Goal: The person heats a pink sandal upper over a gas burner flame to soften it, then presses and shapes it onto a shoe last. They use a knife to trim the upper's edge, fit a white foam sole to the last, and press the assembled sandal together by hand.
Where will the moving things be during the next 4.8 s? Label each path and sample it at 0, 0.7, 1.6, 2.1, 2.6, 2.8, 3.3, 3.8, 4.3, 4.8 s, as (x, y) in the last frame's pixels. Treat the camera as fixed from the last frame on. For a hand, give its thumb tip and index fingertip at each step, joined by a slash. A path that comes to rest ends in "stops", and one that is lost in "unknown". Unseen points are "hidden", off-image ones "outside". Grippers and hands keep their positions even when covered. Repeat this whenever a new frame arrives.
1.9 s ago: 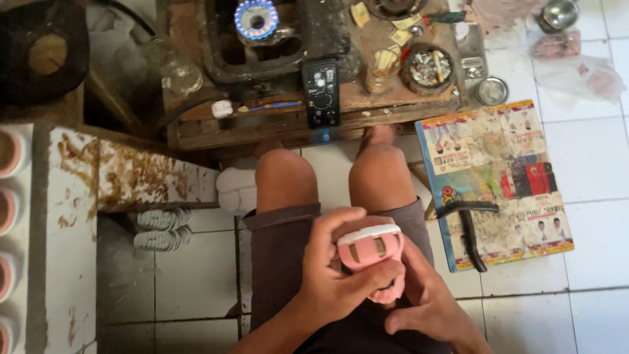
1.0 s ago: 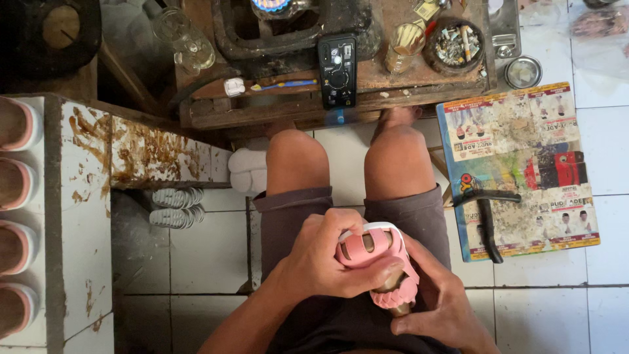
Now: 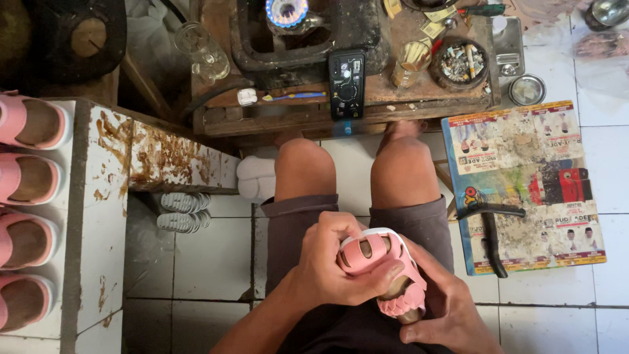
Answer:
pink sandal with white sole on a last: (382, 267) (455, 218) (563, 215) (567, 134) (433, 183) (448, 194) (479, 211) (424, 186) (436, 196) (435, 228)
left hand: (396, 263)/(356, 232) (410, 256)/(379, 177) (354, 217)/(358, 197) (371, 208)/(376, 192) (442, 165)/(457, 153) (465, 201)/(465, 164) (485, 237)/(480, 180) (441, 231)/(432, 146) (454, 250)/(450, 149) (438, 276)/(458, 191)
right hand: (402, 339)/(395, 242) (477, 268)/(462, 234) (561, 217)/(592, 219) (552, 170)/(538, 141) (450, 204)/(423, 205) (479, 195)/(477, 172) (477, 220)/(486, 184) (424, 244)/(468, 196) (431, 238)/(463, 193) (422, 276)/(476, 164)

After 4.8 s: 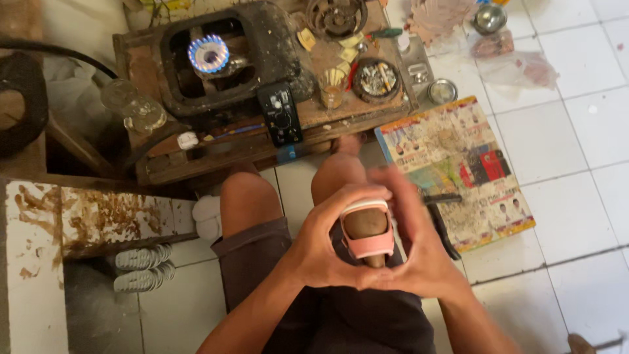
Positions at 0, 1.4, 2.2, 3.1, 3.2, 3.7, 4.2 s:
pink sandal with white sole on a last: (368, 231) (400, 200) (307, 308) outside outside outside outside
pink sandal upper on a brown last: hidden hidden outside outside outside (319, 226) (334, 209)
left hand: (379, 274)/(380, 194) (405, 226)/(393, 186) (266, 353)/(303, 265) outside outside outside outside
right hand: (364, 278)/(391, 167) (398, 198)/(396, 169) (337, 287)/(302, 250) outside outside/(126, 305) (335, 180)/(316, 193) (354, 173)/(336, 177)

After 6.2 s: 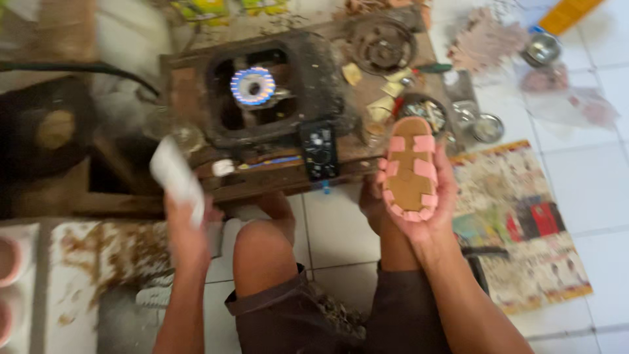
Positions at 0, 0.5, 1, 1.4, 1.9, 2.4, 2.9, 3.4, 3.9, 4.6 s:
pink sandal upper on a brown last: (411, 169) (411, 171) (407, 177) (379, 173) (218, 47) (234, 69) (237, 66) (346, 125) (391, 252) (349, 274)
white foam sole: (178, 180) (224, 56) (226, 53) (223, 76) (180, 103) (174, 103) (173, 103) (198, 109) (312, 240) (320, 271)
left hand: (193, 198)/(191, 176) (237, 48)/(174, 16) (242, 59)/(198, 20) (243, 81)/(176, 36) (152, 86)/(157, 73) (136, 90)/(151, 76) (124, 91)/(146, 73) (150, 99)/(179, 75) (269, 220)/(298, 181) (300, 266)/(318, 225)
right hand: (443, 147)/(402, 142) (443, 144)/(401, 140) (434, 147)/(394, 147) (388, 138)/(363, 142) (199, 45)/(218, 29) (216, 72)/(230, 52) (217, 65)/(230, 55) (370, 87)/(326, 97) (402, 257)/(387, 210) (339, 302)/(370, 241)

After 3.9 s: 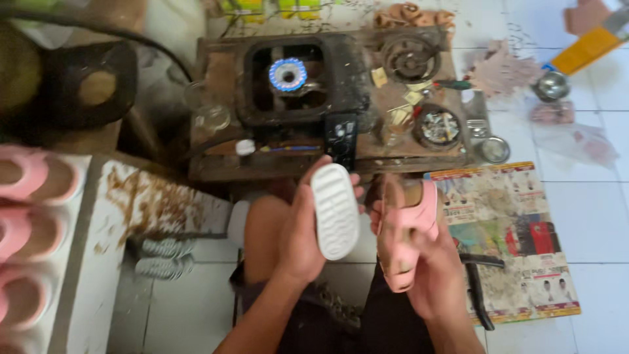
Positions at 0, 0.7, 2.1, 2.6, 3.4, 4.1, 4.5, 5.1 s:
pink sandal upper on a brown last: (405, 231) (363, 246) (359, 310) (356, 314) (355, 314) (358, 314) (360, 313) (379, 309)
white foam sole: (334, 210) (336, 241) (336, 275) (334, 279) (332, 279) (333, 283) (333, 286) (344, 290)
left hand: (299, 185)/(327, 157) (321, 231)/(340, 199) (313, 295)/(338, 258) (310, 300)/(336, 262) (309, 301)/(336, 264) (311, 301)/(337, 267) (315, 304)/(334, 267) (345, 337)/(337, 258)
right hand: (416, 234)/(404, 195) (350, 274)/(385, 221) (330, 330)/(384, 287) (328, 333)/(380, 289) (330, 340)/(378, 291) (330, 336)/(378, 286) (332, 331)/(369, 280) (360, 335)/(392, 276)

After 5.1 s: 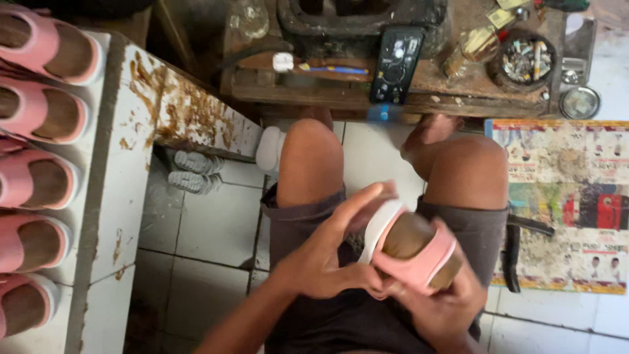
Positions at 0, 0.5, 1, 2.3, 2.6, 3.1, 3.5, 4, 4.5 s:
pink sandal upper on a brown last: (415, 254) (417, 247) (416, 295) (437, 297) (428, 300) (402, 320) (397, 315) stops
white foam sole: (378, 228) (380, 226) (408, 250) (422, 263) (415, 264) (396, 280) (393, 274) (389, 276) (385, 282)
left hand: (375, 274)/(378, 193) (373, 275)/(379, 194) (376, 257)/(404, 234) (387, 309)/(419, 252) (382, 312)/(417, 254) (371, 283)/(405, 275) (369, 276)/(390, 273) (365, 277)/(387, 277) (385, 310)/(392, 282)
right hand: (385, 275)/(434, 223) (399, 270)/(434, 215) (413, 309)/(407, 295) (429, 342)/(391, 326) (442, 328)/(418, 309) (421, 326)/(424, 290) (405, 315)/(422, 278) (404, 312)/(417, 278) (401, 311)/(428, 268)

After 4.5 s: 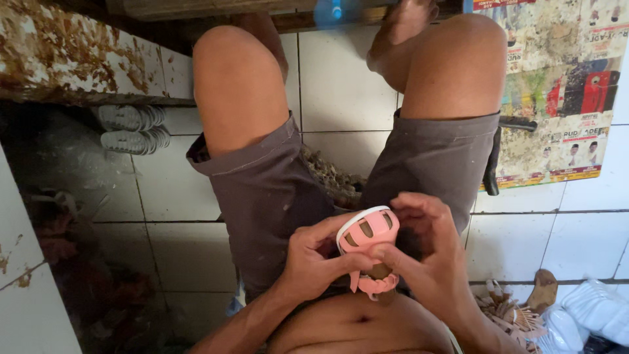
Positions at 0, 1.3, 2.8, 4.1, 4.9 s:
pink sandal upper on a brown last: (371, 250) (344, 196) (387, 32) (370, 126) (367, 186)
white foam sole: (358, 218) (375, 175) (383, 72) (382, 162) (412, 172)
left hand: (361, 248)/(366, 216) (350, 191)/(344, 132) (395, 94)/outside (390, 162)/(398, 123) (357, 189)/(372, 94)
right hand: (378, 246)/(404, 196) (389, 208)/(392, 140) (396, 113)/(450, 55) (434, 144)/(367, 146) (428, 176)/(435, 120)

